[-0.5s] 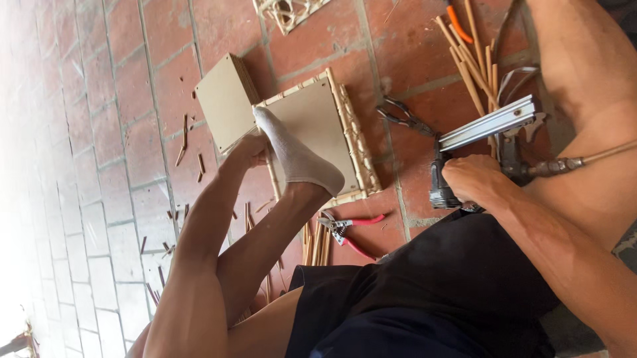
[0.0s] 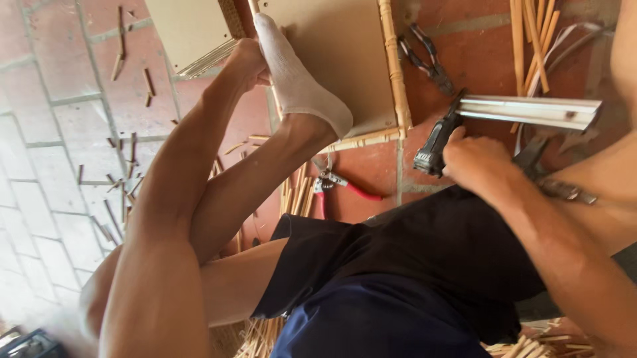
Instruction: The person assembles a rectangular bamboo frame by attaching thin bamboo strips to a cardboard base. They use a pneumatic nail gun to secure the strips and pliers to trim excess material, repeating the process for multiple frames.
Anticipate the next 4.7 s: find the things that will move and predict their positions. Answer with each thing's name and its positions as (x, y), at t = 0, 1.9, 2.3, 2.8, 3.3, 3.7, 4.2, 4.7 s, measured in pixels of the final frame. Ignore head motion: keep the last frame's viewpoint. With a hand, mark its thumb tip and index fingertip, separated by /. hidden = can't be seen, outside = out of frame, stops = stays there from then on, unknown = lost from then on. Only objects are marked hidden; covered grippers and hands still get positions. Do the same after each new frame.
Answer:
black pneumatic nail gun: (468, 137) (460, 115) stops
black-handled pliers: (426, 60) (422, 15) outside outside outside outside outside outside
thin bamboo strip: hidden outside (340, 19) outside (424, 92) (359, 49) (367, 42) (361, 44)
left hand: (275, 41)/(280, 61) outside (365, 10)/(359, 10) outside (398, 105)/(392, 100) (376, 48)/(368, 34) (380, 42)/(375, 35) (382, 40)/(386, 31)
right hand: (447, 167)/(464, 141) (430, 47)/(453, 24) outside outside outside outside outside outside

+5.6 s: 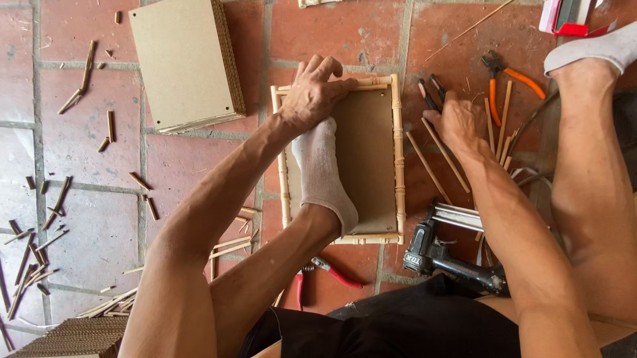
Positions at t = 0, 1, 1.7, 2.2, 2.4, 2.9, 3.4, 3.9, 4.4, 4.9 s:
black pneumatic nail gun: (448, 247) (503, 230) (423, 130) (416, 131) (397, 131) (370, 129) (361, 131) (343, 131) (479, 238) (635, 246)
black-handled pliers: (434, 97) (400, 93) stops
left hand: (349, 90)/(356, 83) (358, 86)/(374, 81) (359, 89)/(380, 78) (349, 98)/(363, 81) (323, 96)/(329, 84) (299, 81)/(295, 72) (296, 82)/(301, 84) (291, 84)/(296, 87) (288, 80)/(292, 81) (377, 159)/(399, 137)
right hand: (422, 111)/(447, 107) (491, 252)/(511, 219) (427, 154)/(432, 126) (431, 154)/(425, 124) (417, 148)/(412, 128) (399, 143)/(384, 119) (384, 141)/(378, 127) (362, 133)/(358, 124) (489, 256)/(485, 218) outside/(610, 257)

